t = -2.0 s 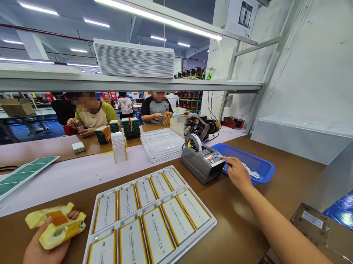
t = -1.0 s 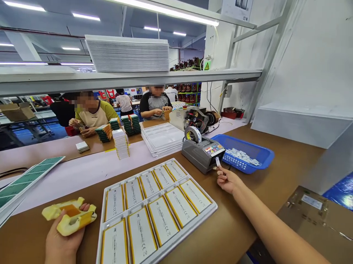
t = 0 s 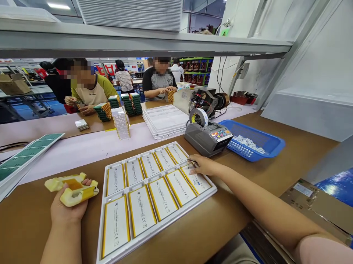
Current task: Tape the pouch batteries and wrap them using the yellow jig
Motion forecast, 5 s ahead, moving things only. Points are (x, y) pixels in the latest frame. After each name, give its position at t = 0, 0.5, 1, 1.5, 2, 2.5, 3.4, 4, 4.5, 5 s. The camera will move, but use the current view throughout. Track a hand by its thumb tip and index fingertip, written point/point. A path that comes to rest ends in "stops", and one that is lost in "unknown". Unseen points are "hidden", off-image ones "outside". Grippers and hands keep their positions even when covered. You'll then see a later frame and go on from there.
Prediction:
black adhesive tape strip: hidden hidden (226, 147) (189, 178) (179, 188) stops
black adhesive tape strip: hidden hidden hidden hidden hidden hidden (187, 170) (161, 201) stops
thin black pick tool: (193, 162) (217, 158) (244, 153) (195, 168) (175, 171) (230, 136) (200, 166) (160, 182) (232, 138) (200, 161)
right hand: (191, 174)/(187, 165) (238, 139)/(229, 131) (231, 148)/(227, 149) (192, 176)/(193, 172) (174, 176)/(173, 170) (234, 139)/(226, 131) (192, 168)/(194, 168) (158, 189)/(158, 180) (228, 136)/(226, 132) unknown

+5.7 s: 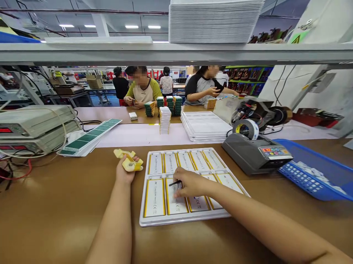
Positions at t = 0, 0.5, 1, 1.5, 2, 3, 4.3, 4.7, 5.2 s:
yellow plastic jig: (129, 160) (129, 159) (130, 156) (128, 156) (129, 160) (144, 160) (147, 159) stops
black adhesive tape strip: hidden hidden hidden (273, 163) (176, 187) (155, 197) (157, 193) stops
bunch of white tape backing papers: hidden hidden hidden hidden hidden hidden (159, 192) (173, 191) (182, 191)
thin black pick tool: (175, 183) hidden hidden hidden (181, 175) (157, 184) (165, 178) hidden hidden
left hand: (128, 156)/(130, 154) (127, 155)/(131, 153) (129, 153)/(132, 150) (128, 154)/(130, 151) (128, 156)/(131, 155) (142, 155)/(149, 154) (143, 154)/(150, 153) stops
right hand: (176, 198)/(177, 186) (191, 165)/(188, 164) (290, 149)/(284, 146) (282, 164)/(279, 173) (177, 182)/(180, 181) (161, 179)/(163, 185) (159, 185)/(162, 186) (171, 187)/(174, 183) (180, 186)/(184, 184)

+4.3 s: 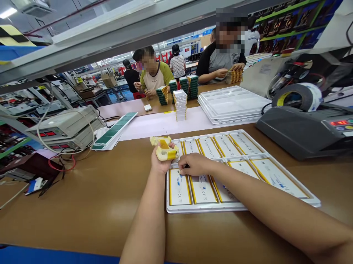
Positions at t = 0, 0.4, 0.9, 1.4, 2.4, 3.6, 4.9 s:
bunch of white tape backing papers: (180, 180) (197, 180) (206, 179) (204, 179) (225, 177) (251, 172) (277, 169)
left hand: (160, 142)/(167, 142) (161, 143)/(167, 141) (162, 142)/(168, 141) (163, 142)/(169, 140) (165, 142)/(170, 140) (164, 141)/(170, 137) (166, 140)/(172, 136)
right hand: (180, 174)/(183, 174) (193, 176)/(196, 172) (204, 174)/(207, 172) (203, 174)/(207, 172) (225, 169)/(227, 167) (247, 167)/(248, 165) (272, 162)/(274, 160)

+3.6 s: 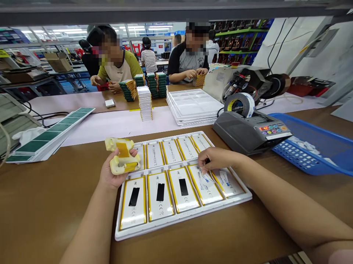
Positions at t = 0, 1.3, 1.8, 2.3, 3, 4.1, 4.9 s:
yellow plastic jig: (122, 155) (122, 155) (123, 153) (121, 154) (122, 153) (123, 172) (123, 168)
white pouch battery with yellow edges: (228, 181) (228, 181) (228, 181) (228, 181) (228, 181) (133, 159) (121, 161)
black adhesive tape strip: (226, 180) (226, 180) (226, 180) (226, 180) (226, 180) (135, 158) (125, 160)
bunch of white tape backing papers: (206, 179) (225, 173) (225, 174) outside hidden hidden hidden
left hand: (118, 151)/(127, 146) (119, 151)/(128, 145) (121, 150)/(129, 144) (120, 150)/(127, 144) (120, 150)/(127, 144) (114, 154)/(134, 149) (104, 153)/(127, 145)
right hand: (203, 174)/(204, 171) (221, 168)/(224, 165) (224, 170)/(224, 167) (342, 131)/(328, 142) (246, 165)/(244, 169) (139, 155)/(142, 161) (211, 140)/(210, 140)

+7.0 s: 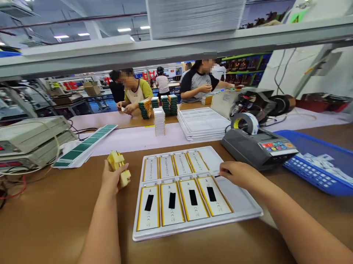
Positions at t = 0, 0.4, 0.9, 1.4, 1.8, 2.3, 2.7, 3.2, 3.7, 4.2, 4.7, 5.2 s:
yellow plastic jig: (119, 168) (124, 172) (121, 165) (151, 178) (151, 179) (150, 176) (148, 176) (147, 180) (130, 176) (111, 169) (121, 174) (128, 169)
white pouch battery with yellow edges: (214, 196) (214, 196) (214, 196) (170, 162) (152, 172) (150, 170) (149, 170) (148, 176) (132, 173) hidden hidden hidden
white pouch battery with yellow edges: (197, 161) (197, 161) (197, 161) (197, 161) (197, 161) (197, 161) (195, 162) (147, 170) (131, 168) hidden hidden hidden
black adhesive tape strip: (211, 194) (211, 194) (210, 195) (169, 161) (152, 170) (152, 169) (151, 168) hidden hidden hidden hidden hidden
thin black pick tool: (217, 176) (221, 185) (205, 174) (190, 164) (180, 157) (172, 159) (165, 160) (155, 163) (201, 185) (204, 196) (205, 194) hidden
left hand: (126, 167)/(116, 160) (136, 172)/(125, 169) (126, 165)/(115, 161) (142, 165)/(159, 163) (136, 165)/(152, 160) (134, 163)/(151, 159) (134, 164)/(151, 161) (127, 166)/(149, 159) (131, 168)/(133, 161) (115, 167)/(105, 162) (132, 174)/(123, 169) (126, 166)/(120, 160)
right hand: (221, 172)/(224, 176) (226, 179)/(225, 183) (210, 188)/(217, 191) (171, 159)/(175, 162) (181, 155)/(184, 156) (205, 158)/(206, 158) (194, 156)/(202, 160) (152, 166)/(160, 167) (203, 182)/(209, 185) (207, 191)/(211, 194) (203, 191)/(209, 193) (192, 201)/(200, 201)

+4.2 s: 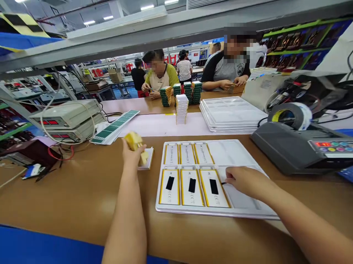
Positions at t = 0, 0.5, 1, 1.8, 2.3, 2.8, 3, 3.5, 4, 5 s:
yellow plastic jig: (136, 147) (143, 153) (151, 148) (170, 161) (161, 155) (162, 158) (162, 160) (151, 158) (136, 148) (167, 147)
white pouch battery with yellow edges: (214, 188) (214, 188) (212, 188) (171, 155) (161, 150) (162, 154) (162, 157) (150, 155) (142, 155) (143, 153)
white pouch battery with yellow edges: (204, 153) (204, 153) (204, 153) (204, 153) (204, 153) (190, 144) (162, 147) (148, 151) (144, 157) (142, 158)
black adhesive tape strip: (214, 186) (214, 186) (211, 187) (172, 154) (163, 149) (164, 152) hidden hidden hidden hidden
thin black pick tool: (224, 183) (224, 182) hidden hidden hidden hidden hidden (195, 170) (196, 172) (203, 181)
left hand: (139, 145)/(131, 140) (153, 154)/(145, 148) (150, 144)/(144, 139) (155, 145)/(175, 145) (149, 143)/(162, 140) (149, 145)/(164, 143) (148, 145)/(165, 141) (144, 147)/(153, 139) (144, 147)/(135, 139) (164, 141)/(166, 140)
right hand: (227, 179)/(232, 183) (223, 178)/(229, 182) (211, 185)/(219, 188) (184, 147)/(189, 150) (212, 149)/(211, 149) (190, 143)/(193, 145) (169, 144)/(169, 146) (196, 164)/(197, 168) (195, 172)/(194, 173) (213, 177)/(205, 177)

